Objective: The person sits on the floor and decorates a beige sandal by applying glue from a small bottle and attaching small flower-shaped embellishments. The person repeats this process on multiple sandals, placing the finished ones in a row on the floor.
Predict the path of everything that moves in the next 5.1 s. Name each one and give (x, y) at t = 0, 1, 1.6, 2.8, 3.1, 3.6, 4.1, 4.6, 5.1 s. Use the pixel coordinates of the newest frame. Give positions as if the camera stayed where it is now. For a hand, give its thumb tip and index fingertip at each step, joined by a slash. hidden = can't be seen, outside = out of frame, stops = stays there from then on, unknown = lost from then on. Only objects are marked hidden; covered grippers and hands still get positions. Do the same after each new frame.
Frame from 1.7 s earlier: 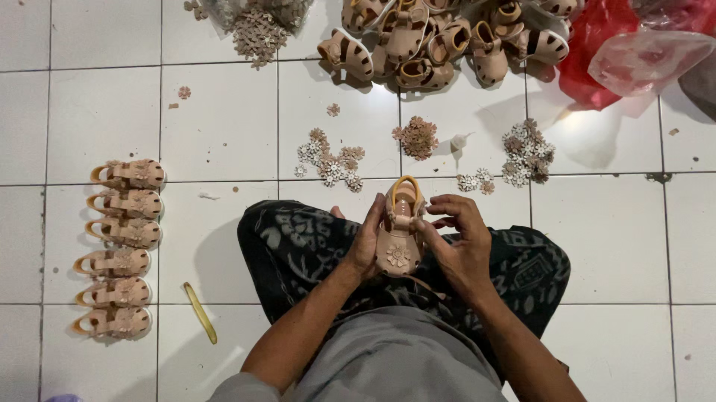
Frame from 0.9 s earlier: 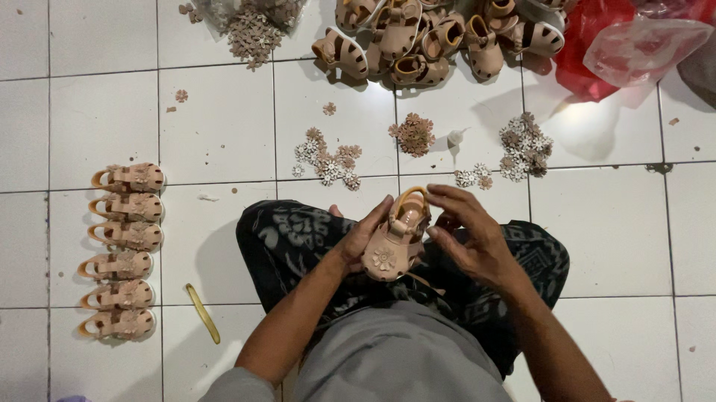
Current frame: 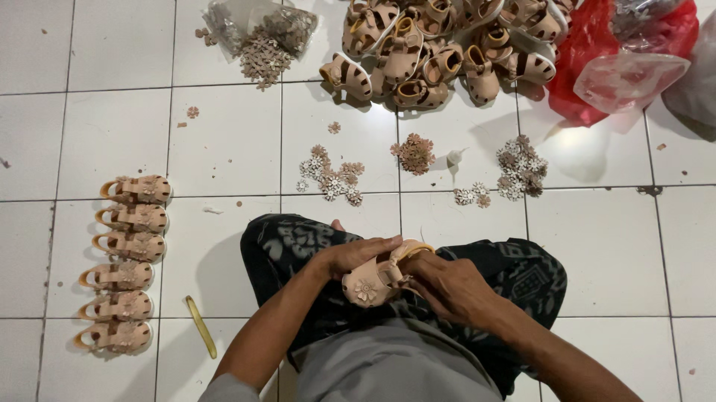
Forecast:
beige toddler sandal: (383, 275) (374, 279) (378, 281) (393, 247) (394, 247) (393, 243) (398, 239) (380, 233) (372, 212)
left hand: (397, 238)/(413, 263) (392, 242)/(404, 270) (397, 245)/(410, 271) (378, 214)/(410, 226) (378, 215)/(411, 228) (374, 211)/(413, 230) (368, 219)/(398, 211) (350, 209)/(392, 215) (340, 190)/(381, 191)
right hand: (410, 286)/(409, 272) (410, 293)/(394, 273) (417, 293)/(402, 275) (412, 245)/(422, 228) (422, 244)/(424, 240) outside/(483, 397) (409, 257)/(413, 231) (430, 212)/(440, 202) (439, 157)/(460, 147)

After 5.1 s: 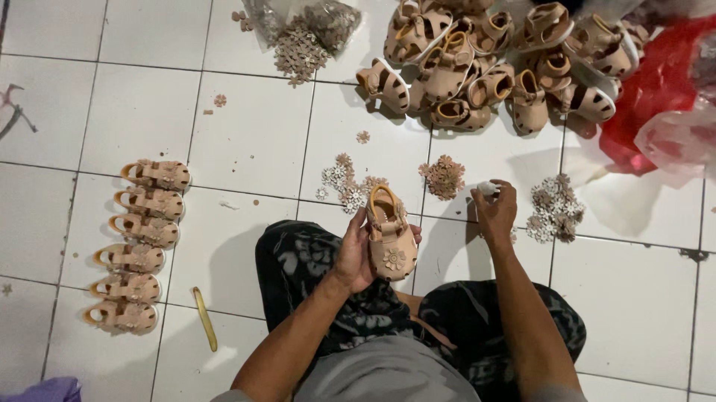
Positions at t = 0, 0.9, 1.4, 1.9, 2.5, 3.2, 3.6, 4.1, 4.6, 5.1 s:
beige toddler sandal: (390, 233) (403, 231) (395, 228) (397, 228) (403, 223) stops
small white glue bottle: (486, 191) (507, 300) (494, 341) (488, 334) (493, 335) (484, 332) (480, 329) (481, 328) stops
left hand: (361, 205)/(403, 212) (391, 257)/(399, 218) (386, 258)/(388, 210) (392, 259)/(395, 210) (395, 254)/(398, 207) (401, 256)/(403, 208) stops
right hand: (468, 180)/(492, 171) (508, 300)/(511, 283) (499, 331)/(515, 319) (496, 327)/(510, 314) (497, 325)/(515, 315) (490, 326)/(504, 313) stops

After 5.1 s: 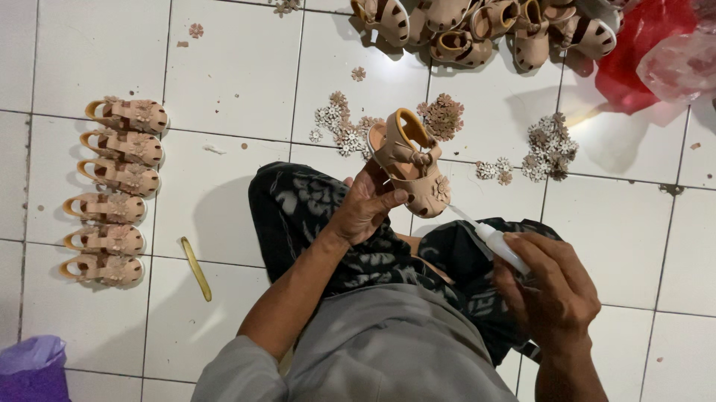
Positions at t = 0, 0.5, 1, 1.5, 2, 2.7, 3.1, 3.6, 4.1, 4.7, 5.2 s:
beige toddler sandal: (408, 164) (408, 164) (408, 165) (408, 165) (406, 167) (380, 160) (383, 161) (386, 161) (396, 163) (402, 170) (391, 171)
small white glue bottle: (501, 247) (493, 245) (496, 247) (493, 247) (492, 243) (523, 209) (504, 166) (490, 136) (485, 130) stops
left hand: (404, 194)/(404, 151) (404, 196)/(403, 152) (404, 196)/(403, 152) (403, 196)/(402, 153) (402, 197)/(401, 156) (377, 189)/(377, 154) (382, 186)/(381, 154) (384, 185)/(382, 155) (392, 187)/(392, 158) (396, 197)/(395, 162) (382, 197)/(388, 170)
right hand: (496, 254)/(513, 238) (489, 253)/(506, 238) (488, 253)/(506, 239) (488, 254)/(504, 240) (484, 251)/(501, 237) (514, 222)/(519, 207) (496, 174)/(502, 167) (476, 134)/(489, 135) (501, 176)/(510, 172) (480, 187)/(487, 182) (485, 179)/(493, 174)

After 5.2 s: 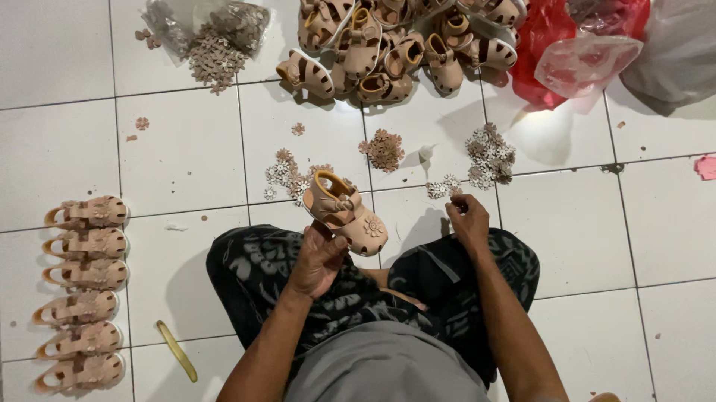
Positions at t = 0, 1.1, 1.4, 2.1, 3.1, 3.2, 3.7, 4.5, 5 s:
beige toddler sandal: (346, 213) (348, 211) (351, 212) (368, 208) (361, 216) (361, 216) (366, 219) (392, 227) (396, 239)
small flower embellishment: hidden hidden (481, 175) (425, 227) (386, 239) (384, 240) (387, 244) (379, 256) (377, 258)
left hand: (342, 239)/(344, 212) (343, 232)/(346, 209) (345, 235)/(349, 212) (366, 235)/(362, 204) (366, 244)/(355, 208) (368, 246)/(356, 209) (370, 249)/(362, 215) (363, 220)/(388, 229) (374, 225)/(392, 243)
right hand: (444, 198)/(451, 191) (465, 165)/(479, 164) (466, 167)/(472, 166) (433, 233)/(431, 226) (393, 243)/(396, 245) (394, 243)/(396, 246) (395, 244)/(400, 252) (390, 255)/(387, 244) (382, 266)/(384, 260)

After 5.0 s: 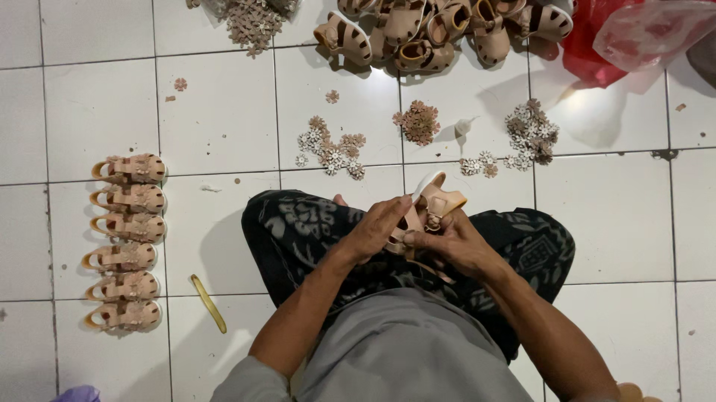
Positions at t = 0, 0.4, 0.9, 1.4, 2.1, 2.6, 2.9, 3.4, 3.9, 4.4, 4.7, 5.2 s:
beige toddler sandal: (425, 212) (426, 210) (428, 207) (412, 190) (412, 193) (409, 190) (414, 191) (395, 196) (385, 179) (381, 174) (393, 170) (400, 171)
small white glue bottle: (461, 131) (461, 131) (461, 131) (461, 131) (461, 131) (461, 131) (461, 131) (461, 131) (464, 132) (486, 184) (485, 229) (475, 236)
small flower embellishment: (405, 229) (403, 231) (401, 218) (398, 207) (400, 218) (400, 216) (401, 221) (380, 219) (369, 197) (367, 201) (381, 203) (389, 203)
left hand: (405, 197)/(419, 217) (405, 192)/(421, 212) (409, 194)/(423, 211) (385, 180)/(416, 188) (384, 181)/(411, 188) (380, 181)/(410, 183) (388, 185)/(410, 186) (372, 183)/(398, 183) (359, 169)/(392, 167) (354, 170)/(384, 165) (364, 170)/(389, 161) (372, 169)/(395, 157)
right hand: (409, 237)/(412, 232) (410, 237)/(410, 233) (411, 231)/(411, 230) (435, 214)/(443, 187) (418, 221)/(422, 214) (415, 218)/(420, 194) (413, 217)/(427, 185) (418, 207)/(424, 185) (447, 129)/(466, 116) (486, 194)/(481, 185) (489, 237)/(497, 220) (479, 243)/(487, 222)

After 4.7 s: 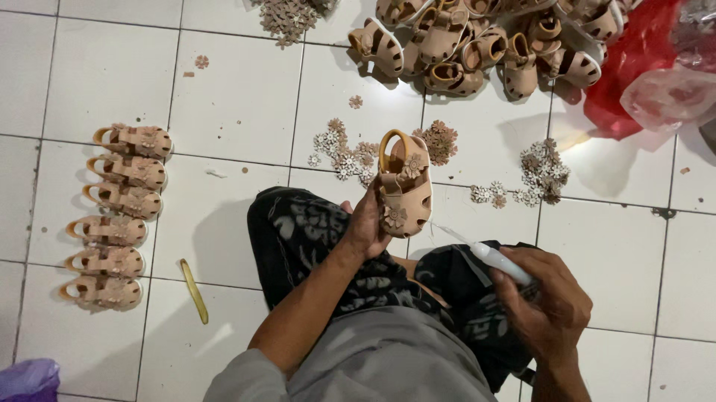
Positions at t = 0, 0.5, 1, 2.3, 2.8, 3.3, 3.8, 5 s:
beige toddler sandal: (404, 184) (413, 186) (416, 187) (416, 190) (413, 192) (403, 190) (384, 187) (369, 185)
small white glue bottle: (499, 262) (487, 269) (487, 268) (484, 272) (486, 266) (480, 261) (503, 229) (494, 172)
small flower embellishment: (387, 214) (396, 216) (399, 218) (399, 220) (396, 221) (385, 222) (367, 217) (355, 215)
left hand: (376, 179)/(402, 174) (385, 180)/(409, 172) (383, 183)/(409, 169) (380, 187)/(408, 174) (386, 188)/(409, 178) (375, 184)/(403, 178) (360, 180)/(384, 174) (347, 178)/(373, 171)
right hand: (497, 269)/(508, 253) (487, 273)/(499, 254) (487, 275)/(499, 256) (486, 278)/(501, 262) (487, 276)/(499, 258) (482, 271)/(493, 255) (497, 240)/(502, 227) (485, 171)/(496, 169)

